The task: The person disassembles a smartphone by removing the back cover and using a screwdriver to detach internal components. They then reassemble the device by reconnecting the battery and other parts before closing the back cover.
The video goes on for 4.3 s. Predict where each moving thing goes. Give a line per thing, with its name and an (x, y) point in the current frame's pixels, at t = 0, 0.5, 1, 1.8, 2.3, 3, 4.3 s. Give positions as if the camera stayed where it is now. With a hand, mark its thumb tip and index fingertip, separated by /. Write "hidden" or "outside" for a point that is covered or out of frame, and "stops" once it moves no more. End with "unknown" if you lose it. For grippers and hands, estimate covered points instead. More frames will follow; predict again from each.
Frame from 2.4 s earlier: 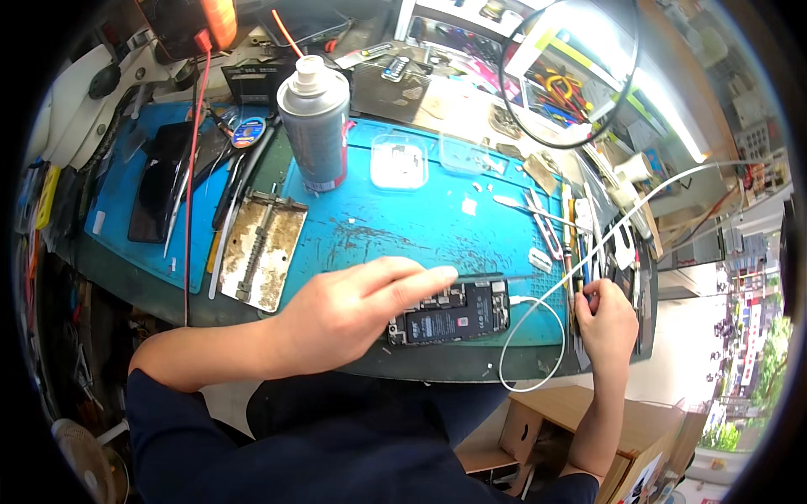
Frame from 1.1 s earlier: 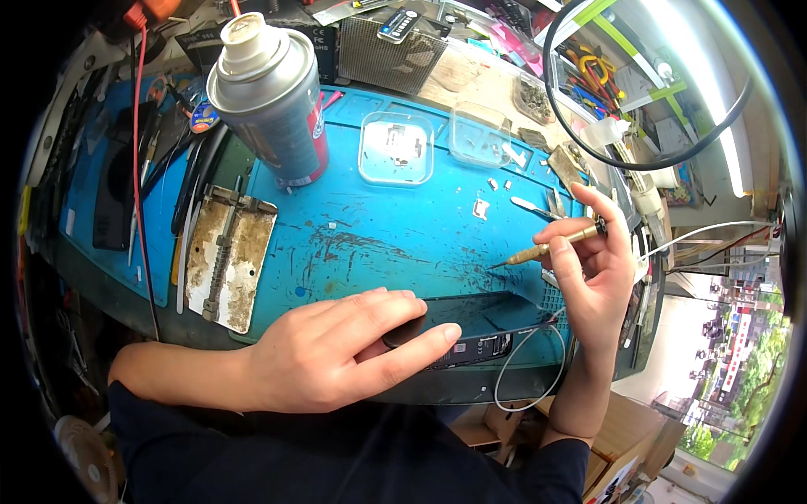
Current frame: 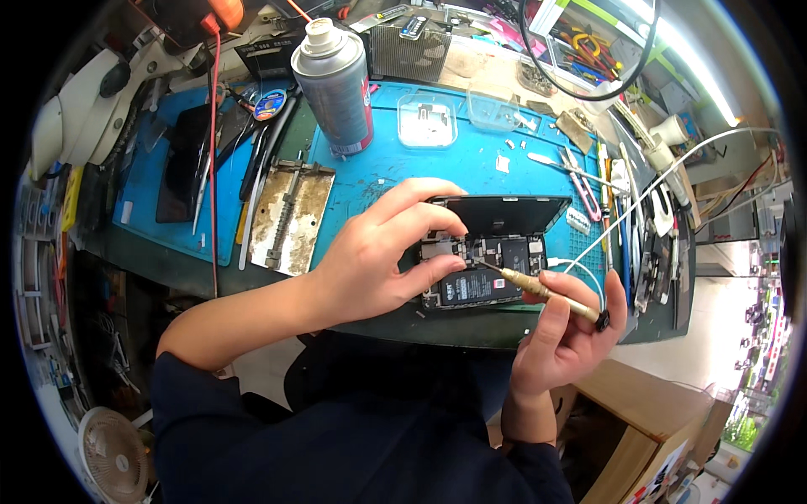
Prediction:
gold precision screwdriver: (545, 292) (529, 286) (530, 286) (527, 284) (514, 275) (480, 255) (458, 285)
left hand: (451, 267)/(458, 233) (451, 264)/(454, 247) (446, 261)/(454, 247) (443, 259)/(451, 246) (445, 252)/(472, 217) (442, 225)/(455, 174) (444, 249)/(461, 165)
right hand: (561, 303)/(616, 266) (537, 298)/(597, 264) (535, 295)/(594, 261) (527, 291)/(583, 257) (532, 293)/(591, 262) (476, 288)/(514, 284) (456, 298)/(489, 307)

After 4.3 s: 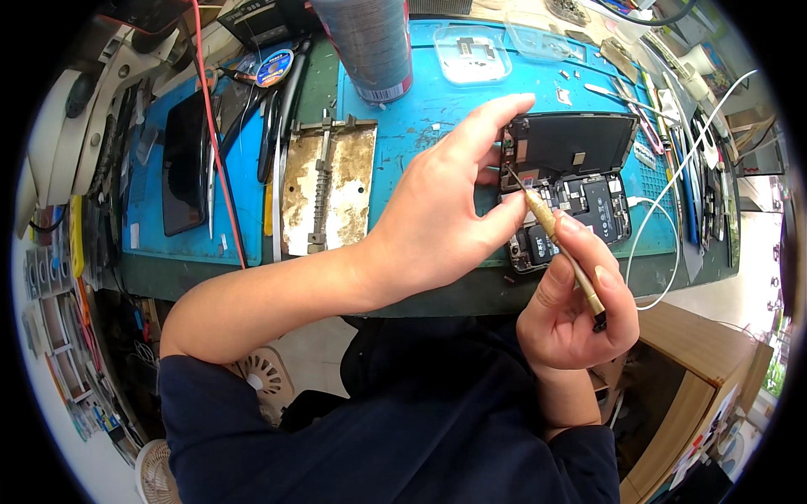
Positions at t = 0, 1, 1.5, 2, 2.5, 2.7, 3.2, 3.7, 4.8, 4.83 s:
gold precision screwdriver: (557, 239) (558, 239) (556, 240) (554, 243) (552, 243) (553, 243) (557, 243) (558, 241) (730, 238) (730, 238)
left hand: (521, 199)/(524, 98) (521, 194)/(526, 106) (518, 195)/(528, 101) (518, 194)/(526, 103) (520, 191)/(531, 102) (519, 191)/(530, 103) (489, 180)/(527, 105) (493, 182)/(529, 113) (506, 160)/(518, 102) (508, 159)/(519, 101)
right hand: (551, 256)/(603, 262) (553, 260)/(601, 255) (550, 256)/(607, 250) (543, 249)/(592, 254) (547, 248)/(624, 240) (544, 243)/(633, 236) (547, 247)/(661, 246) (544, 244)/(676, 253) (712, 249)/(738, 234) (708, 242)/(730, 223)

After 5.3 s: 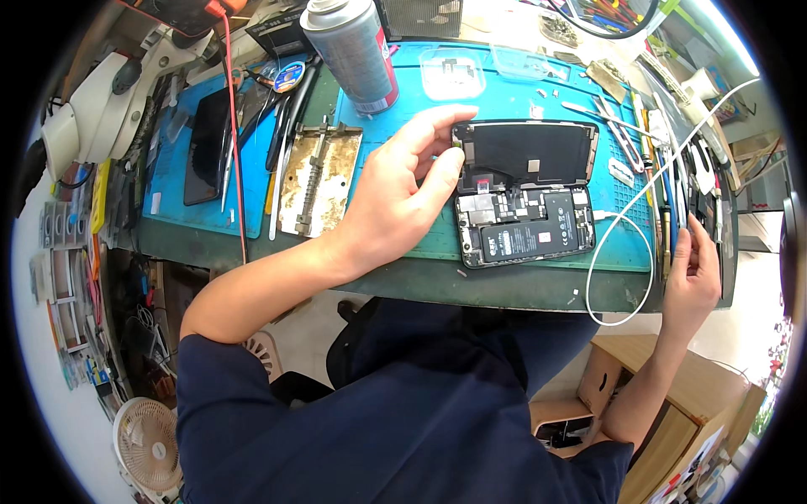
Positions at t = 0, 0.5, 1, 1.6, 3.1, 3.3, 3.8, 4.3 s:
opened black smartphone: (525, 193) (526, 192) (528, 193) (534, 213) (535, 206) (523, 203) (530, 221) (530, 217)
silver metal clamp fixture: hidden hidden hidden hidden hidden hidden (544, 114) (509, 150)
left hand: (459, 159)/(473, 114) (463, 158)/(475, 114) (462, 163)/(474, 111) (466, 192)/(486, 156) (467, 188)/(489, 141) (456, 192)/(479, 146) (464, 204)/(494, 175) (458, 203)/(491, 169)
right hand: (685, 233)/(692, 215) (696, 229)/(702, 211) (642, 231)/(649, 208) (604, 184)/(603, 155) unknown

